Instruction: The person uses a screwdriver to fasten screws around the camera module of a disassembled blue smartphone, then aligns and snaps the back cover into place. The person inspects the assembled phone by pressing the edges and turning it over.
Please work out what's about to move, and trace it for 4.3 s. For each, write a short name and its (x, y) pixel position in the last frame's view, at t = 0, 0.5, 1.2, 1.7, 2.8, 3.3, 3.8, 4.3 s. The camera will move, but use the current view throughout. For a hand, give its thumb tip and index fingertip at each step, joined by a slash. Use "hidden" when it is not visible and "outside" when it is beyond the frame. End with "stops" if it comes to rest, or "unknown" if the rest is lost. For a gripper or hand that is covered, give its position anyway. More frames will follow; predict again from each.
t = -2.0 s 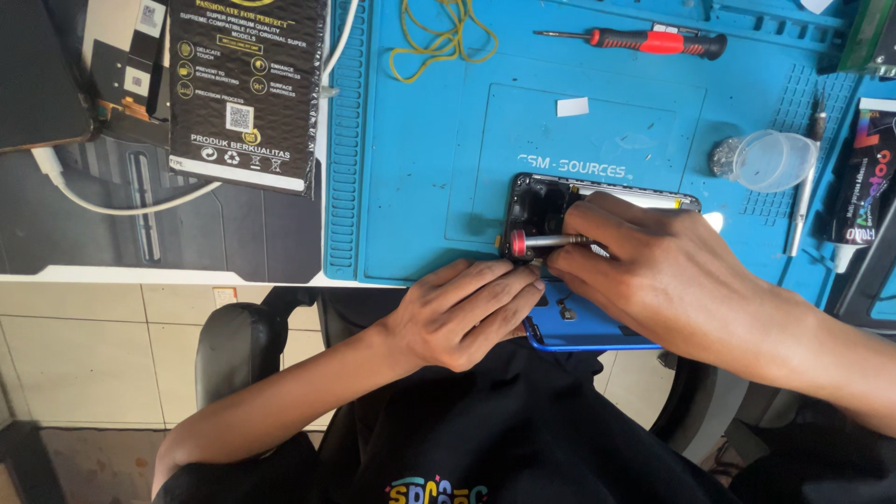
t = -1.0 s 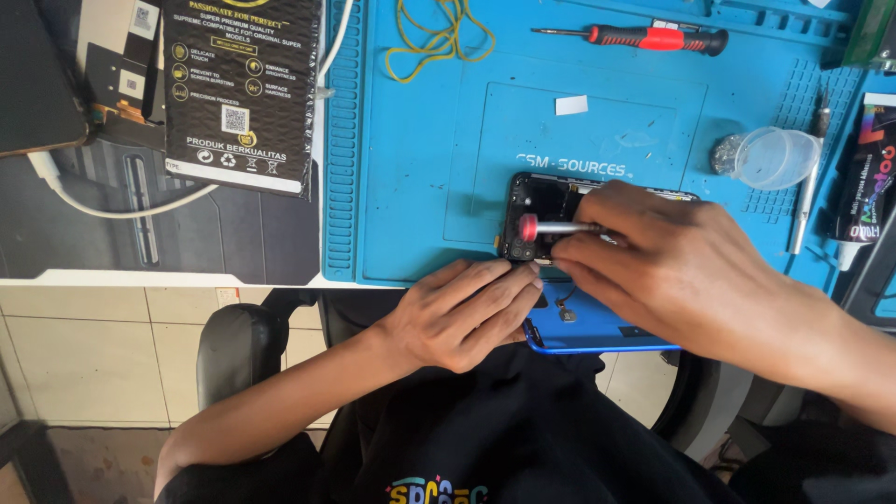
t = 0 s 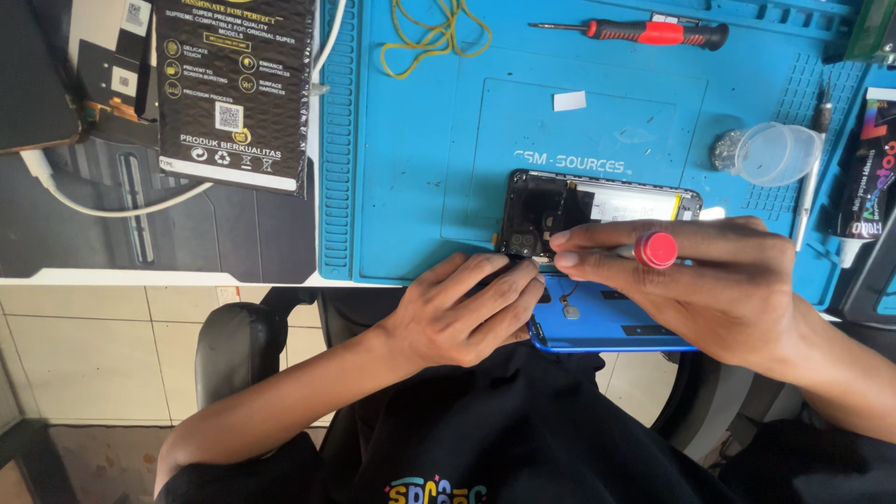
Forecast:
silver precision screwdriver with red cap: (624, 252) (619, 255) (617, 274) (591, 288) (871, 265) outside outside (734, 72)
left hand: (543, 322)/(535, 280) (539, 309)/(535, 280) (532, 306)/(531, 275) (535, 313)/(529, 275) (513, 308)/(508, 282) (504, 311)/(506, 297) (511, 303)/(513, 300) (516, 304)/(518, 296)
right hand: (591, 275)/(580, 254) (587, 280)/(570, 258) (606, 303)/(567, 266) (586, 338)/(554, 295) outside outside outside (745, 71)/(772, 10)

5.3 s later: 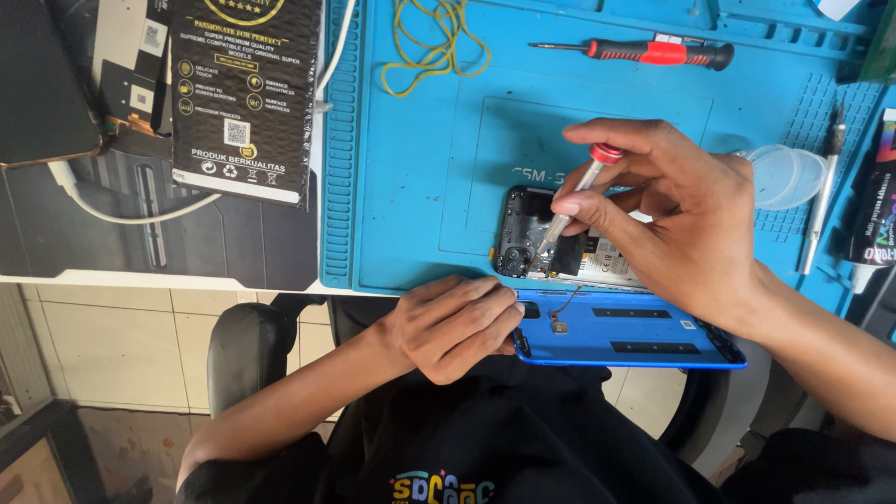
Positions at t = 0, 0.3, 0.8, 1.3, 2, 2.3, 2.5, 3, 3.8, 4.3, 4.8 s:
silver precision screwdriver with red cap: (574, 200) (577, 205) (579, 219) (579, 228) (592, 226) (590, 217) (589, 217) (593, 222) (593, 228) stops
right hand: (564, 201)/(575, 132) (570, 207)/(583, 137) (575, 220)/(588, 155) (574, 231)/(594, 166) (602, 219)/(618, 164) (598, 212)/(610, 156) (595, 210)/(608, 154) (600, 214)/(620, 160) (601, 219)/(619, 166) (612, 225)/(621, 180) (616, 225)/(624, 179)

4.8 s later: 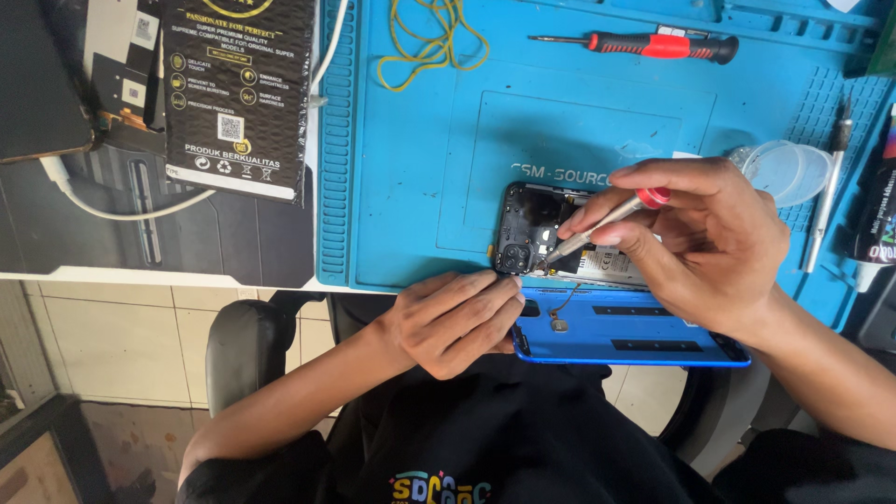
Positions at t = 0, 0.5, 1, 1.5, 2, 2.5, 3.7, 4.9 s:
silver precision screwdriver with red cap: (596, 230) (594, 235) (596, 238) (585, 209) (584, 205) (586, 211) (566, 293) (569, 336)
right hand: (618, 221)/(626, 174) (609, 229)/(622, 180) (602, 237)/(624, 177) (583, 204)/(603, 130) (580, 197)/(601, 126) (583, 203)/(608, 130) (576, 320)/(574, 278) (544, 371)/(524, 351)

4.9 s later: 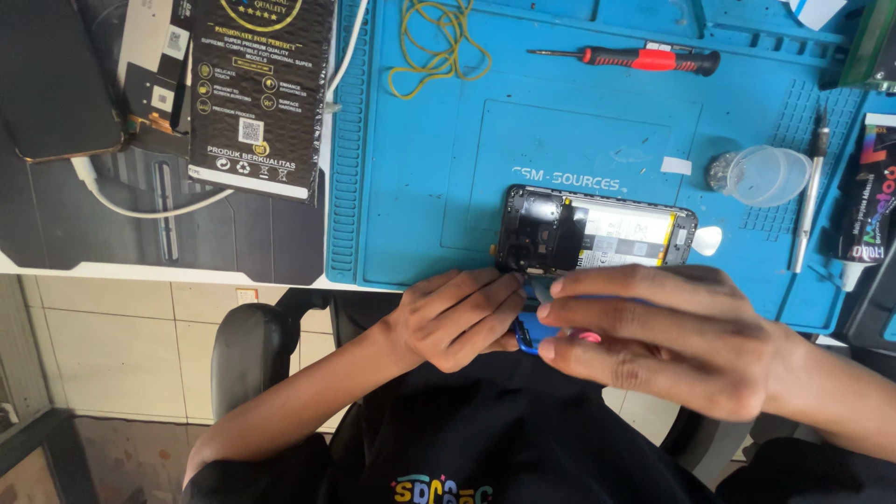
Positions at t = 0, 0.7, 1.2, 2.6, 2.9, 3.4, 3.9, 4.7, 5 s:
silver precision screwdriver with red cap: (571, 325) (847, 52) outside (843, 214) (892, 262) (854, 332) (717, 291) (730, 329) (725, 345)
blue phone back cover: (616, 319) (626, 327) (606, 335) (594, 337) (599, 336) (632, 321) (631, 313) stops
left hand: (531, 328)/(513, 287) (524, 335)/(518, 290) (506, 337)/(506, 301) (506, 347)/(495, 316) (497, 333)/(507, 323) (566, 352)/(556, 314) (583, 343)/(574, 311) (585, 334)/(572, 320) (579, 332)/(565, 319)
right hand: (548, 360)/(529, 338) outside/(861, 84) outside (880, 228)/outside outside outside (769, 280)/(807, 254) (786, 334)/(841, 309) (793, 360)/(857, 329)

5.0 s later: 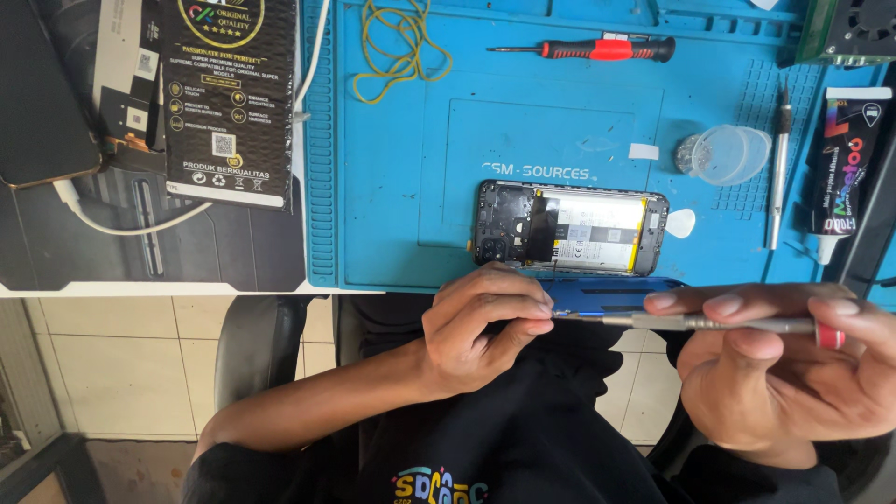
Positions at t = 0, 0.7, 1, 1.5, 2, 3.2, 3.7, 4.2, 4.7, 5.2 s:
silver precision screwdriver with red cap: (697, 323) (681, 345) (674, 359) (684, 362) (678, 369) (687, 323) (698, 326) (681, 345) stops
left hand: (556, 321)/(541, 308) (548, 319)/(534, 307) (547, 319)/(533, 307) (544, 316)/(531, 305) (548, 322)/(533, 308) (554, 315)/(541, 299) (552, 312)/(538, 300) (546, 308)/(534, 294) (540, 306)/(532, 293) (534, 306)/(531, 295)
right hand: (762, 333)/(820, 298) (729, 385)/(790, 353) (656, 399)/(725, 373) (753, 396)/(701, 371) (730, 397)/(666, 368) (669, 327)/(714, 285) (675, 341)/(674, 319) (674, 351)/(627, 308) (752, 348)/(652, 354) (750, 348)/(645, 342)

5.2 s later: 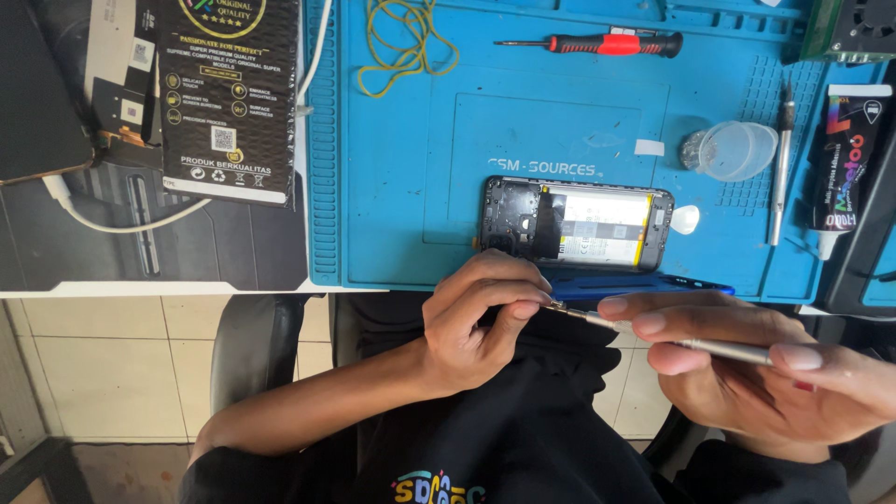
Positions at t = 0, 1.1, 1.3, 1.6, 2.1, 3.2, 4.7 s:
silver precision screwdriver with red cap: (686, 342) (669, 346) (661, 346) (711, 279) (539, 158) (563, 102) (571, 109)
left hand: (542, 303)/(539, 291) (550, 307)/(541, 297) (553, 307)/(543, 291) (561, 322)/(548, 291) (564, 332)/(554, 302) (565, 342)/(555, 308) (566, 340)/(556, 312)
right hand: (756, 342)/(650, 337) (709, 380)/(635, 343) (678, 397)/(639, 344) (669, 309)/(642, 240) (513, 175)/(528, 107) (543, 107)/(585, 5) (564, 102)/(600, 26)

